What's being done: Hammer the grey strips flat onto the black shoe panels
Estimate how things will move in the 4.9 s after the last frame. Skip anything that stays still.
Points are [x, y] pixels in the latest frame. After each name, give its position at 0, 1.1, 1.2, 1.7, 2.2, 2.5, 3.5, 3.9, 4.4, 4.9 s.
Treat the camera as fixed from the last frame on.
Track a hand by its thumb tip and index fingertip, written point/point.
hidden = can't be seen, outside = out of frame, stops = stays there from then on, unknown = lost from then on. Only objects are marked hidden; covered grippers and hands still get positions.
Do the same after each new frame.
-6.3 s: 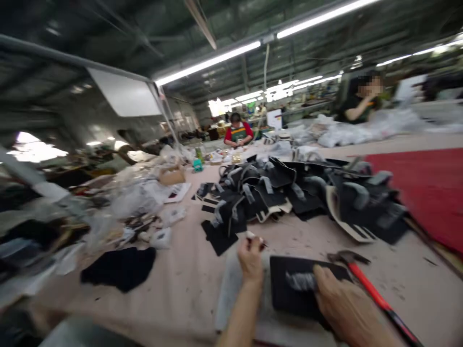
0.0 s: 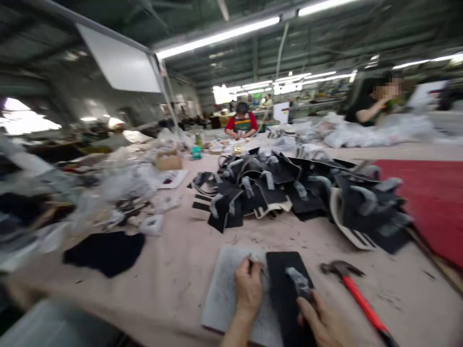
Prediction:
red and black claw hammer: [362, 302] [362, 302] [362, 302] [362, 302] outside [371, 299] [404, 331] stops
small white-wrapped metal punch: hidden [286, 264] [287, 263] [290, 264] [292, 267] [294, 268] [294, 269] [270, 250] [268, 254] [291, 261]
black panel with grey strip: [293, 294] [308, 323] [308, 323] [313, 328] [312, 330] [312, 330] [312, 330] [297, 323] [316, 334] [318, 337]
right hand: [296, 297]/[294, 295] [296, 298]/[296, 300] [296, 298]/[296, 300] [315, 300]/[307, 290] [376, 329]/[385, 338] [353, 291]/[361, 305] [341, 316]/[321, 286] [310, 306]/[304, 300] [317, 295]/[320, 289] [305, 293]/[305, 293]

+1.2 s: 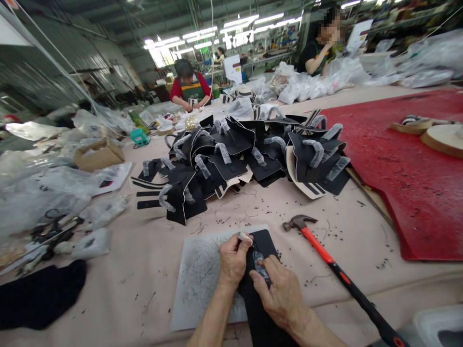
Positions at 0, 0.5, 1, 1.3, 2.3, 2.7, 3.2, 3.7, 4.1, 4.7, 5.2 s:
red and black claw hammer: [337, 271] [337, 271] [342, 289] [312, 268] [338, 258] [338, 258] [338, 258] [338, 258] [338, 258] [339, 258] [332, 264]
small white-wrapped metal punch: [245, 238] [248, 238] [251, 241] [253, 241] [252, 241] [227, 232] [223, 241] [249, 235] [251, 236] [256, 239] [260, 238]
black panel with grey strip: [268, 286] [271, 292] [270, 295] [270, 295] [270, 295] [257, 294] [273, 298] [276, 296] [278, 291] [279, 300] [279, 300]
left hand: [248, 239]/[251, 238] [251, 240]/[254, 241] [253, 245]/[258, 247] [253, 247]/[257, 249] [254, 246]/[258, 248] [228, 228]/[232, 233] [229, 239]/[232, 243] [254, 236]/[256, 238] [256, 237]/[258, 239] [260, 243]/[264, 244] [261, 245]/[266, 247]
right hand: [255, 271]/[257, 269] [271, 267]/[265, 258] [319, 267]/[325, 270] [299, 256]/[306, 262] [293, 270]/[276, 251] [268, 273]/[262, 269] [273, 261]/[275, 253] [262, 263]/[265, 259] [260, 267]/[264, 261] [326, 253]/[329, 250] [317, 260]/[323, 268]

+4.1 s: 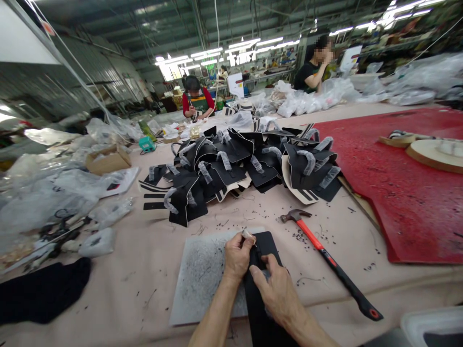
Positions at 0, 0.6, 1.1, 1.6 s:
red and black claw hammer: [328, 257] [328, 258] [315, 256] [315, 266]
small white-wrapped metal punch: [248, 236] [252, 239] [256, 238] [259, 247]
left hand: [252, 237]/[254, 239] [256, 243]/[259, 244] [256, 245]/[261, 247] [257, 246]/[262, 249]
right hand: [255, 264]/[259, 260] [317, 254]/[319, 252] [303, 254]/[309, 262] [305, 264]/[314, 272]

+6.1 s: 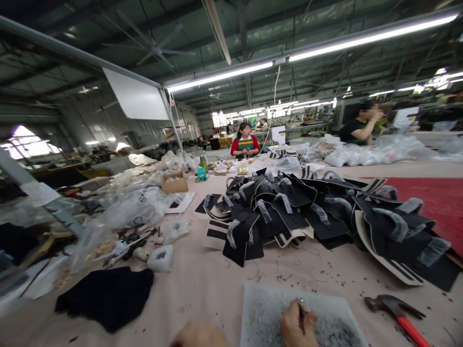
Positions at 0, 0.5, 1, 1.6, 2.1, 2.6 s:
small white-wrapped metal punch: [304, 306] hidden hidden [302, 296] [327, 296] [327, 296]
black panel with grey strip: [238, 240] [234, 238] [335, 279] outside outside outside

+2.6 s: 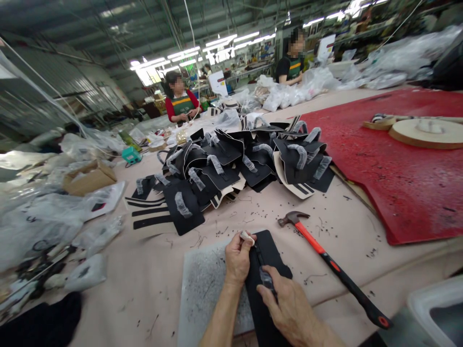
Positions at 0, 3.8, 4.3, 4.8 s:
small white-wrapped metal punch: [247, 237] hidden hidden [216, 252]
black panel with grey strip: [271, 284] hidden hidden [266, 261]

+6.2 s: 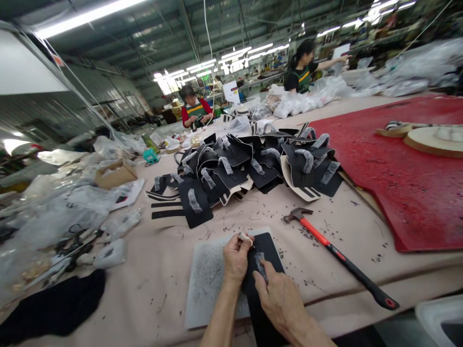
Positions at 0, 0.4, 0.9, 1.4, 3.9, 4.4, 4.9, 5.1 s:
small white-wrapped metal punch: [245, 238] [248, 238] [250, 241] [253, 241] hidden [239, 236] [240, 234] [252, 227]
black panel with grey strip: [195, 201] [195, 201] [195, 201] [195, 201] [195, 202] [247, 204] [273, 269] [274, 272]
left hand: [249, 238]/[248, 235] [251, 238]/[253, 238] [255, 244]/[257, 240] [256, 246]/[261, 244] [245, 233]/[250, 240] [241, 236]/[244, 238] [246, 234]/[246, 233] [257, 228]/[258, 228]
right hand: [258, 271]/[259, 262] [257, 273]/[260, 264] [296, 254]/[297, 242] [314, 241]/[316, 252] [181, 208]/[184, 202] [226, 187]/[229, 177] [268, 264]/[270, 249] [269, 268]/[270, 254]

